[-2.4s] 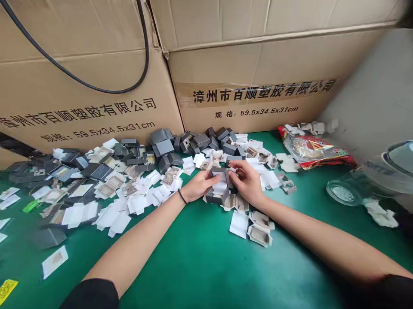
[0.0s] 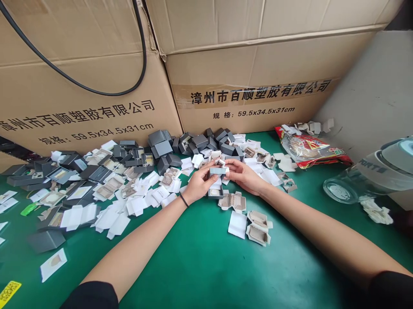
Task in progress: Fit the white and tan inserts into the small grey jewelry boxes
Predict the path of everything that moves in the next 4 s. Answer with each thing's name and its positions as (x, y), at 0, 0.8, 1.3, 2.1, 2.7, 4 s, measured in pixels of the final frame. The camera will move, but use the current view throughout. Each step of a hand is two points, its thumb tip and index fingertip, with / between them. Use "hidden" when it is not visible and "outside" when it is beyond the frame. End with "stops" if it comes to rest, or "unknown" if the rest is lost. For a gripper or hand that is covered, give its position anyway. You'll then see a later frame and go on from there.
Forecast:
small grey jewelry box: (216, 180) (208, 181) (210, 181) (214, 182) (214, 182) (214, 187)
left hand: (220, 175)/(223, 166) (211, 170)/(218, 161) unknown

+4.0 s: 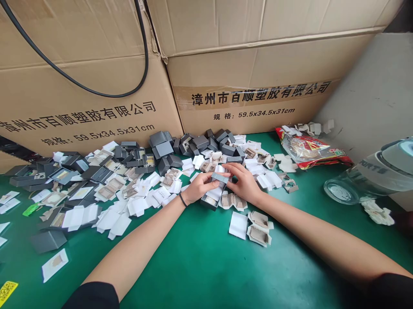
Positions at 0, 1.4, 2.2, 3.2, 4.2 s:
small grey jewelry box: (215, 188) (211, 180) (210, 178) (210, 174) (208, 173)
left hand: (222, 183)/(230, 176) (212, 169)/(210, 168) (215, 171)/(213, 172) (218, 176)/(213, 170) (217, 173)/(210, 169)
right hand: (224, 179)/(221, 168) (226, 175)/(225, 162) (226, 176)/(225, 164) (219, 188)/(218, 169) (220, 186)/(218, 180)

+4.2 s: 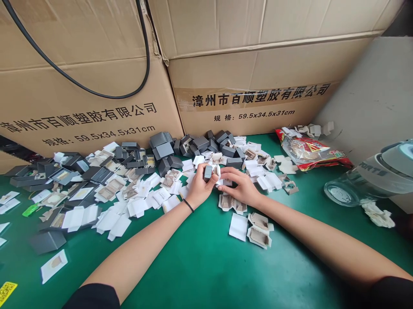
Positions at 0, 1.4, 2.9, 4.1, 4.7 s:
small grey jewelry box: (208, 174) (209, 174) (202, 171) (201, 171) (209, 177)
left hand: (217, 174)/(211, 170) (217, 177)/(212, 170) (208, 169)/(207, 169) (207, 168)/(206, 169) (220, 180)/(215, 173)

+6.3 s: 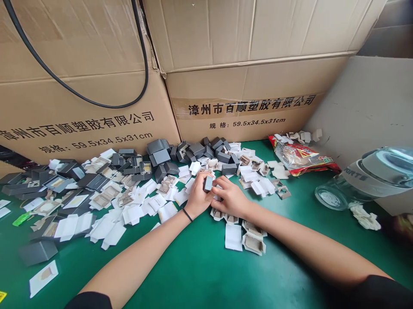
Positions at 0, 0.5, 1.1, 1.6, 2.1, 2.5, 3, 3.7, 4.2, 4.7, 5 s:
left hand: (218, 189)/(212, 178) (214, 186)/(212, 178) (212, 184)/(212, 179) (212, 185)/(213, 180) (213, 185)/(212, 180) (212, 184)/(212, 180) (211, 183)/(211, 180) (208, 178)/(210, 179) (207, 176)/(209, 179) (210, 178)/(209, 179) (210, 179)/(210, 179)

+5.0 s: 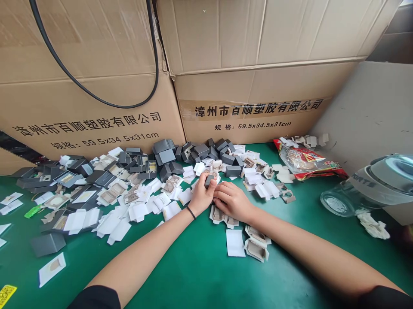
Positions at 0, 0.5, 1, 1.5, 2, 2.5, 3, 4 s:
small grey jewelry box: (210, 181) (210, 182) (210, 181) (212, 182) (211, 182) (211, 182) (211, 182) (219, 188)
left hand: (215, 179)/(214, 180) (216, 179)/(214, 180) (215, 179)/(214, 180) (219, 181)/(216, 180) (218, 181)/(216, 180) (217, 181)/(216, 180) (216, 179)/(215, 180) (226, 199)/(221, 177)
right hand: (215, 199)/(212, 199) (215, 199)/(214, 200) (214, 199)/(216, 197) (215, 200)/(215, 199) (215, 199)/(214, 198) (215, 199)/(213, 197) (215, 199)/(216, 198) (222, 185)/(219, 186)

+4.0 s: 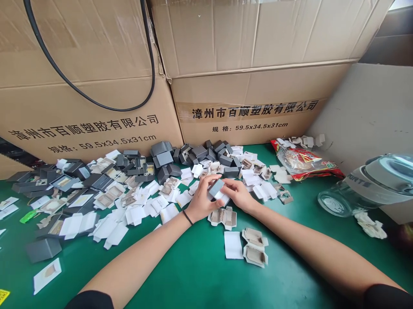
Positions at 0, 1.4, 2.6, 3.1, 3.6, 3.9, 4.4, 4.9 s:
small grey jewelry box: (217, 190) (212, 188) (203, 178) (205, 183) (213, 191) (215, 189) (214, 190) (216, 194)
white and tan folded insert: (223, 197) (213, 208) (206, 216) (221, 199) (221, 189) (225, 185) (221, 185) (217, 184)
left hand: (224, 201)/(218, 179) (215, 187)/(217, 182) (198, 172)/(198, 169) (207, 178)/(203, 177) (212, 187)/(212, 184) (216, 186)/(214, 180) (213, 183)/(212, 184) (216, 188)/(216, 188)
right hand: (219, 187)/(216, 188) (220, 188)/(220, 188) (210, 217)/(205, 216) (224, 199)/(218, 198) (222, 190)/(220, 189) (224, 186)/(223, 185) (224, 187)/(219, 184) (224, 187)/(219, 184)

